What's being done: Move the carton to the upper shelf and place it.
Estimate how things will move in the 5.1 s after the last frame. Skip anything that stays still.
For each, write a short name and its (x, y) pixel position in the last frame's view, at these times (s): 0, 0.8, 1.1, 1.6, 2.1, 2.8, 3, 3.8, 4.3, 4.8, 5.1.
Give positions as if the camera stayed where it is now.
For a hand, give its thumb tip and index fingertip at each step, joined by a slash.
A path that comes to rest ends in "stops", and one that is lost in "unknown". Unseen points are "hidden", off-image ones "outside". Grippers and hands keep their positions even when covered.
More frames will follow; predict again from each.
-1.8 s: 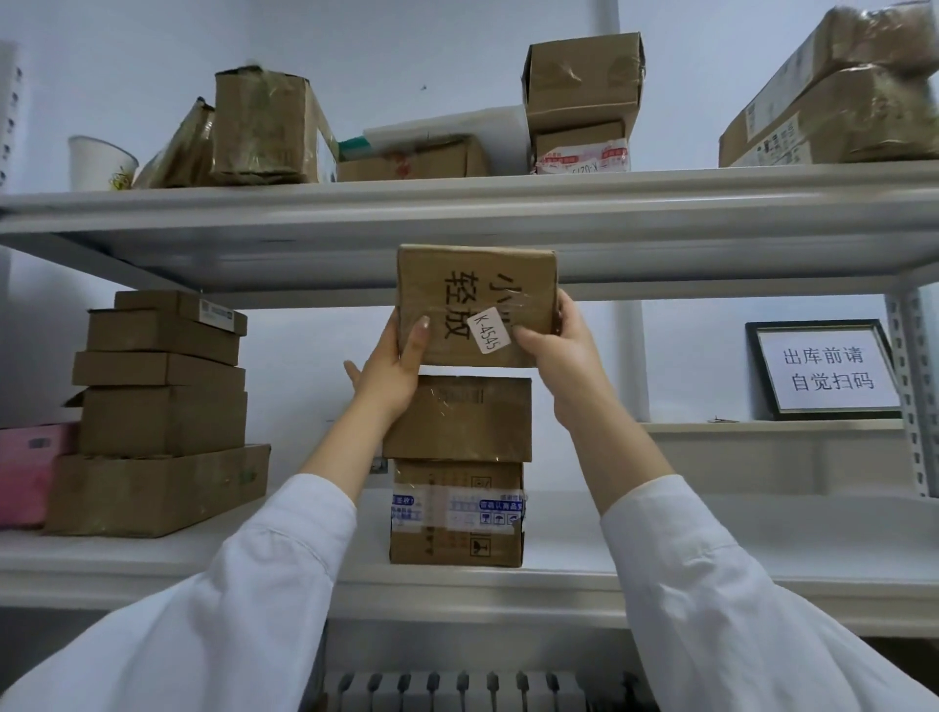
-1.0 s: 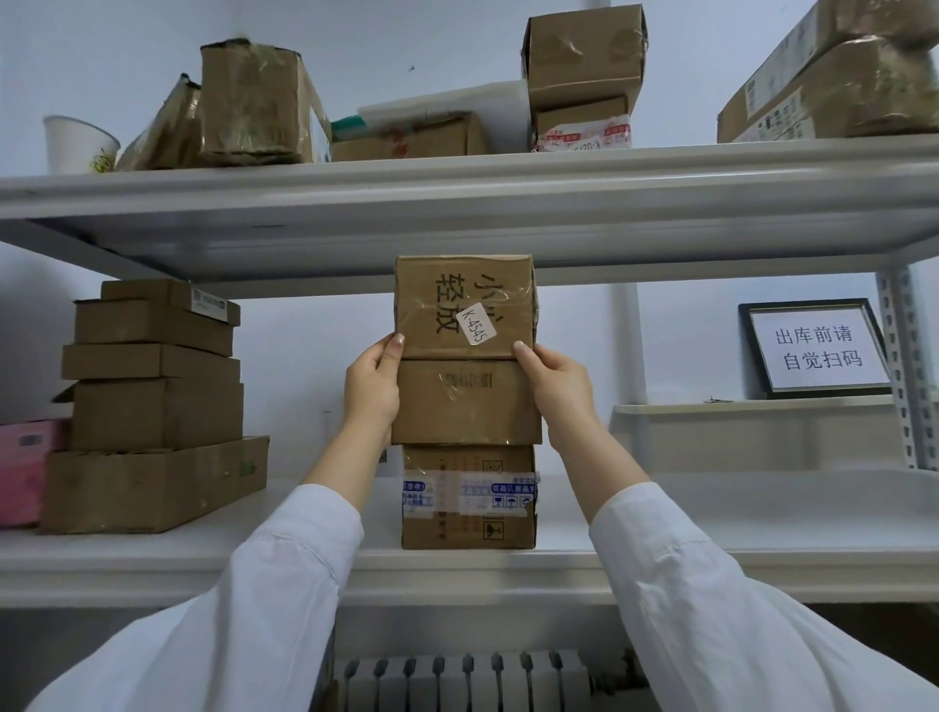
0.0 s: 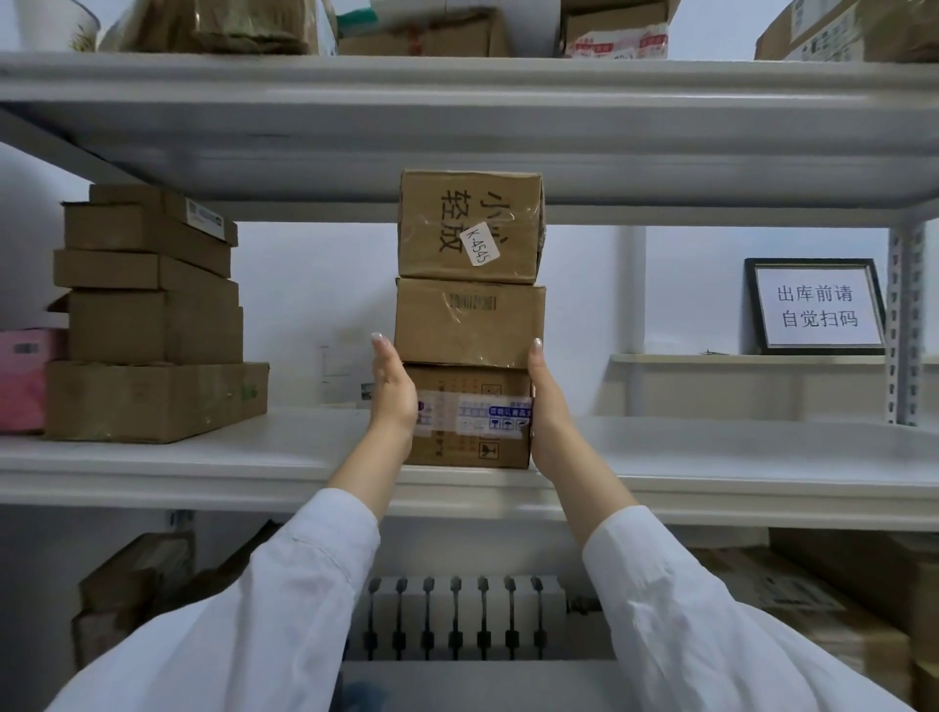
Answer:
carton with red-and-white tape, K-9115 sticker: (800, 605) (800, 605) (800, 605) (800, 605) (826, 658) (715, 651) (705, 662) (660, 517) (639, 365) (634, 400) (613, 407)
left hand: (375, 331)/(379, 337) (472, 452)/(462, 430) (593, 514)/(625, 518) (727, 597)/(739, 600) (772, 624)/(815, 685) (628, 596)/(675, 649) (585, 599)/(650, 674) (566, 509)/(602, 553) (584, 394)/(601, 410) (663, 415)/(587, 404) (605, 458)/(562, 432)
right hand: (529, 330)/(520, 362) (581, 472)/(562, 483) (672, 549)/(659, 563) (800, 604)/(779, 583) (805, 624)/(778, 605) (795, 539)/(803, 546) (784, 546)/(780, 564) (782, 469)/(775, 507) (896, 369)/(834, 351) (707, 435)/(713, 377) (670, 442)/(693, 390)

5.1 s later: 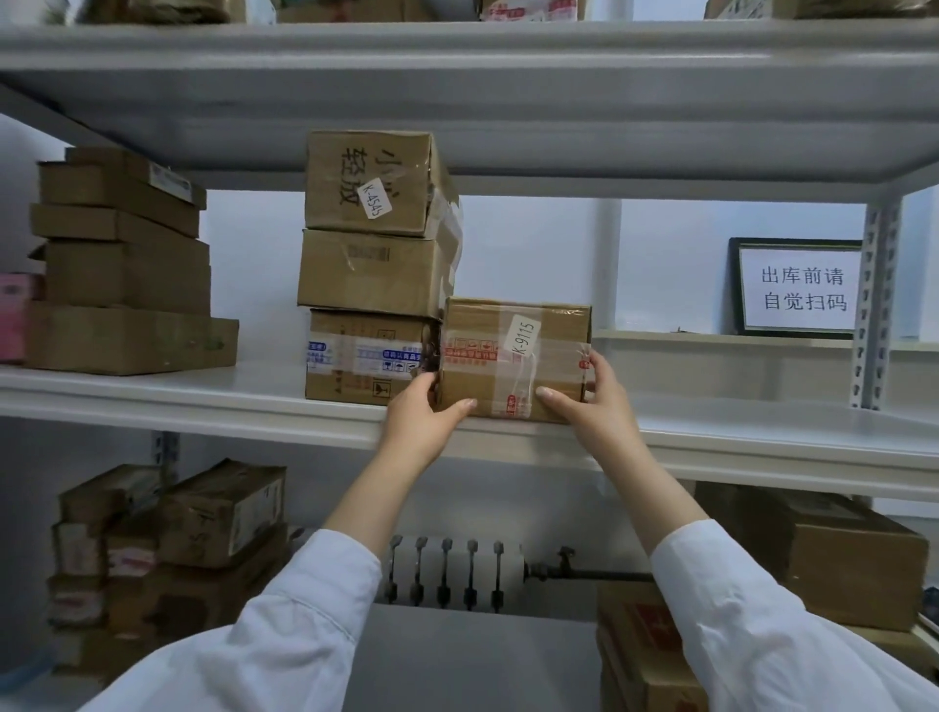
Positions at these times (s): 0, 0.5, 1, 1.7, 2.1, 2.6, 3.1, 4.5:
carton with red-and-white tape, K-9115 sticker: (515, 361) (502, 359) (505, 360) (496, 365) stops
carton with red airplane print: (646, 649) (646, 649) (646, 649) (646, 649) (646, 649) (646, 649) (731, 633) (670, 634)
left hand: (475, 398)/(449, 376) (454, 397)/(426, 378) (461, 394)/(429, 376) (510, 455)/(485, 434) (564, 536)/(545, 528) (644, 641)/(631, 662) (658, 654)/(683, 695) (573, 645)/(607, 672)
right hand: (535, 385)/(573, 342) (523, 387)/(560, 346) (526, 405)/(565, 357) (599, 482)/(590, 479) (652, 584)/(661, 571) (676, 651)/(700, 627) (672, 660)/(685, 640) outside

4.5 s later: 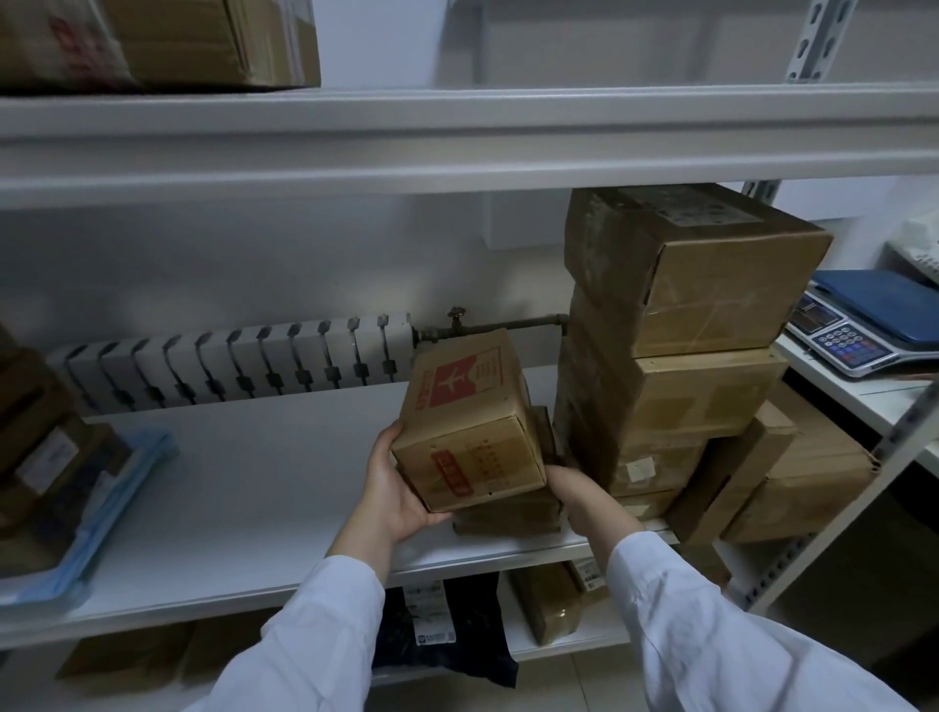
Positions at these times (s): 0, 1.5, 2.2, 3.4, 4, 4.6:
carton with red airplane print: (467, 420) (143, 453) (125, 451) outside outside hidden
small wrinkled carton with clear tape: (511, 511) (311, 398) (107, 396) hidden hidden hidden
left hand: (407, 421)/(448, 437) outside/(68, 498) outside/(53, 504) outside unknown
right hand: (520, 466)/(532, 472) (325, 436)/(416, 352) (244, 440)/(328, 309) (243, 211)/(265, 146) unknown

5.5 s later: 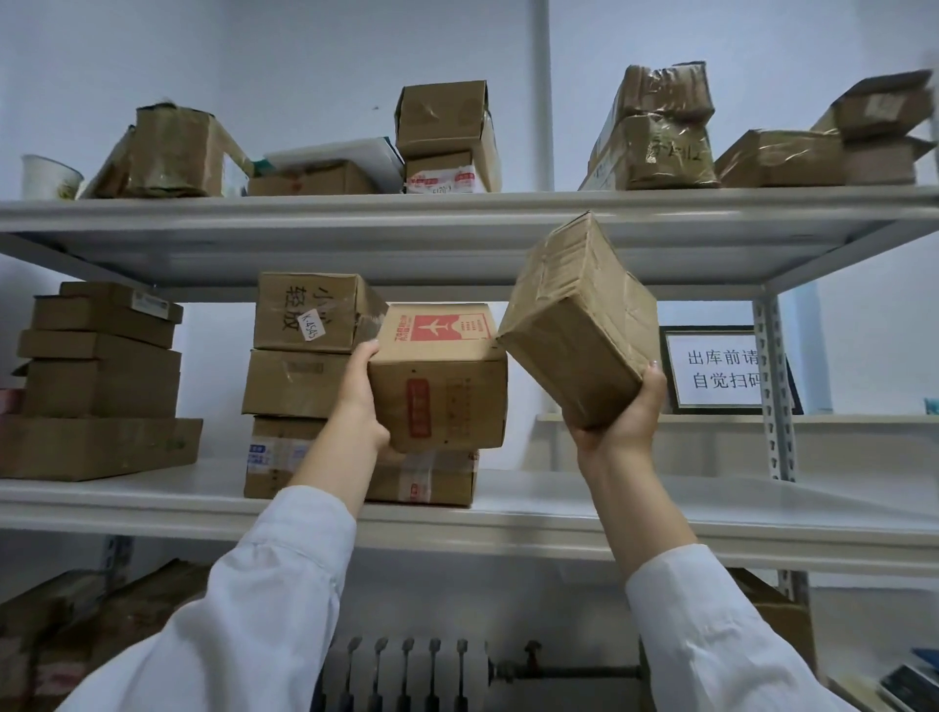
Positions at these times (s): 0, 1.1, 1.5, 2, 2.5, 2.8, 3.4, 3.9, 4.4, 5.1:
carton with red airplane print: (437, 376) (436, 349) (437, 357) (424, 366) (427, 365) (427, 366) (426, 367) (428, 367) (434, 366) (424, 361)
small wrinkled carton with clear tape: (580, 320) (529, 301) (522, 302) (516, 311) (520, 307) (517, 297) (452, 281) (447, 291) stops
left hand: (387, 339)/(415, 361) (416, 347)/(393, 350) (415, 347)/(388, 352) (400, 362)/(369, 398) (401, 363)/(378, 395) (401, 373)/(375, 396) (394, 376)/(371, 398) (395, 360)/(366, 394) (402, 365)/(370, 404) (385, 364)/(352, 401)
right hand: (643, 359)/(613, 355) (589, 316)/(531, 324) (576, 304)/(524, 322) (561, 310)/(514, 330) (566, 301)/(525, 327) (548, 284)/(525, 304) (464, 285)/(464, 295) (452, 295)/(451, 303) (451, 340)/(465, 364) (445, 347)/(445, 363)

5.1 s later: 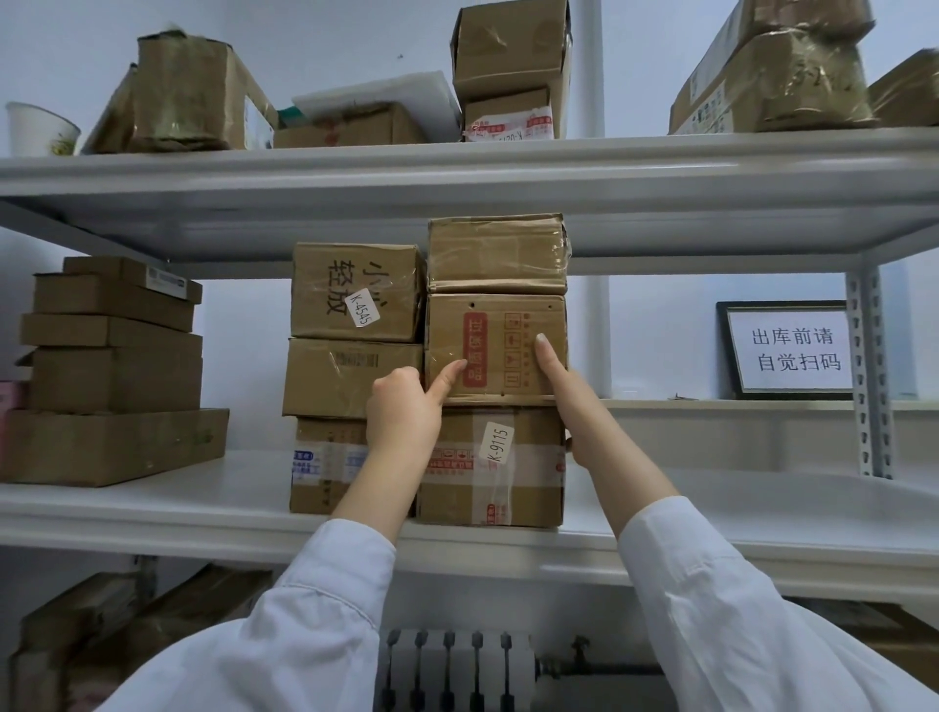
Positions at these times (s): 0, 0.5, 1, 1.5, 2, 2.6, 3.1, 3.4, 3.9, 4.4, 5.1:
brown carton with taped seam and top label: (873, 634) (873, 634) (873, 634) (873, 634) (873, 634) (880, 674) (827, 691) outside (738, 693) (684, 600) (663, 491)
left hand: (462, 356)/(423, 402) (458, 375)/(417, 362) (474, 443)/(437, 412) (583, 532)/(589, 524) (756, 624)/(773, 620) (840, 622)/(813, 652) (760, 626)/(780, 667) (683, 614)/(717, 668) (605, 600)/(654, 681) (540, 539)/(602, 578) (631, 466)/(604, 500)
right hand: (537, 335)/(525, 352) (541, 364)/(542, 376) (581, 434)/(571, 441) (685, 557)/(666, 569) outside/(912, 624) (924, 641)/outside (926, 617)/(911, 626) (925, 617)/(920, 632) (887, 569)/(858, 609) (866, 457)/(844, 471) (718, 504)/(700, 474)

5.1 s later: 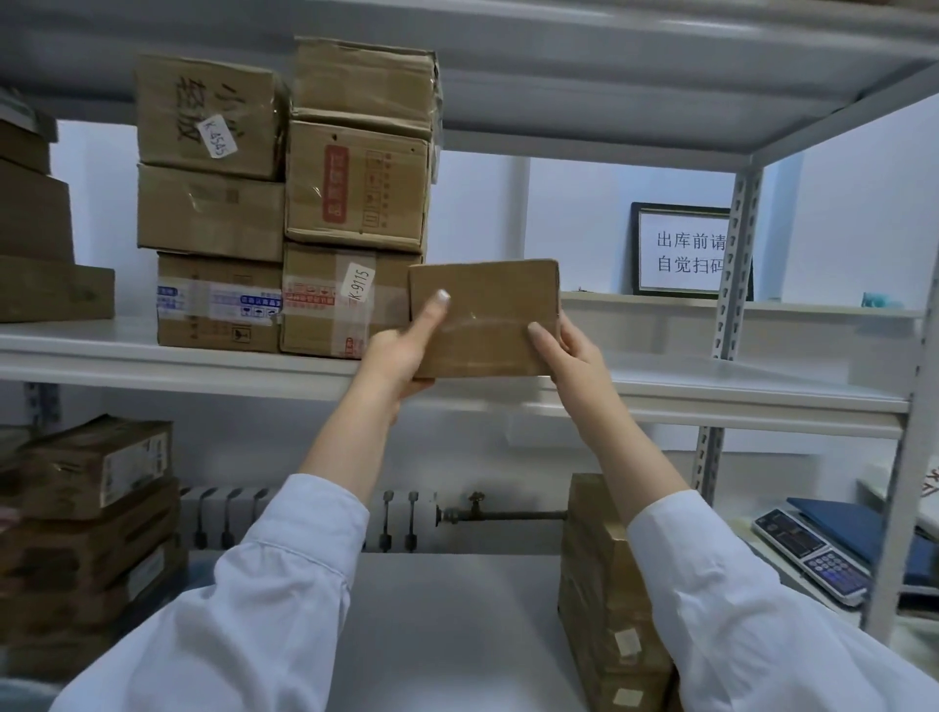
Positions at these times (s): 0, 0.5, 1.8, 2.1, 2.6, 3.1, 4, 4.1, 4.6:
tan carton with side shipping label: (602, 536) (602, 536) (602, 536) (642, 538) (619, 529) (564, 526) (534, 343) (537, 280) (535, 194)
left hand: (447, 287)/(440, 330) (456, 346)/(432, 342) (587, 492)/(542, 511) (627, 510)/(590, 550) (602, 504)/(601, 534) (474, 463)/(511, 519) (392, 275)/(456, 334) (391, 235)/(461, 288) (482, 119)/(462, 201)
right hand: (525, 327)/(524, 310) (529, 339)/(536, 332) (676, 492)/(689, 493) (680, 517)/(707, 523) (681, 490)/(685, 502) (650, 440)/(627, 479) (746, 237)/(724, 263) (745, 216)/(717, 241) (573, 235)/(607, 181)

